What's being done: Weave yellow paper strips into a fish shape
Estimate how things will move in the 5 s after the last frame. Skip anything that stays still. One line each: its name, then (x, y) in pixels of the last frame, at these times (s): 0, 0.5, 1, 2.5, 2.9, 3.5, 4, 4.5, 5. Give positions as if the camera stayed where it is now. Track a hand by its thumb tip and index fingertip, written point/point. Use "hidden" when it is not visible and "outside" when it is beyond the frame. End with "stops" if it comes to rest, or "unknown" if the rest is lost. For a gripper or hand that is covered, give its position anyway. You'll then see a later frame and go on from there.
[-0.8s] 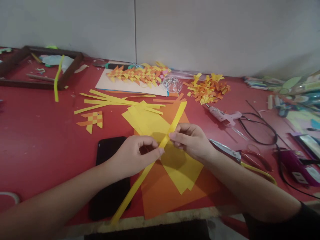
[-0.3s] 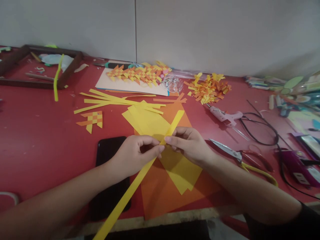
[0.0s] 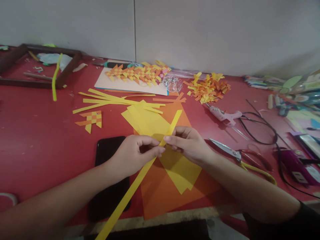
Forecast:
long folded yellow paper strip: (141, 177) (144, 179) (138, 182) (133, 188) (132, 188) (133, 188) (171, 164) (200, 175) (186, 187)
left hand: (164, 149)/(159, 158) (164, 147)/(158, 154) (164, 151)/(158, 159) (164, 147)/(155, 154) (163, 147)/(156, 153) (163, 147)/(156, 153) (168, 161)/(160, 171) (166, 142)/(164, 142) (161, 141)/(157, 146)
right hand: (164, 137)/(171, 143) (164, 137)/(172, 142) (165, 138)/(173, 142) (165, 137)/(170, 142) (164, 137)/(170, 141) (170, 132)/(170, 137) (190, 102)/(192, 108) (170, 130)/(174, 132) (162, 139)/(163, 140)

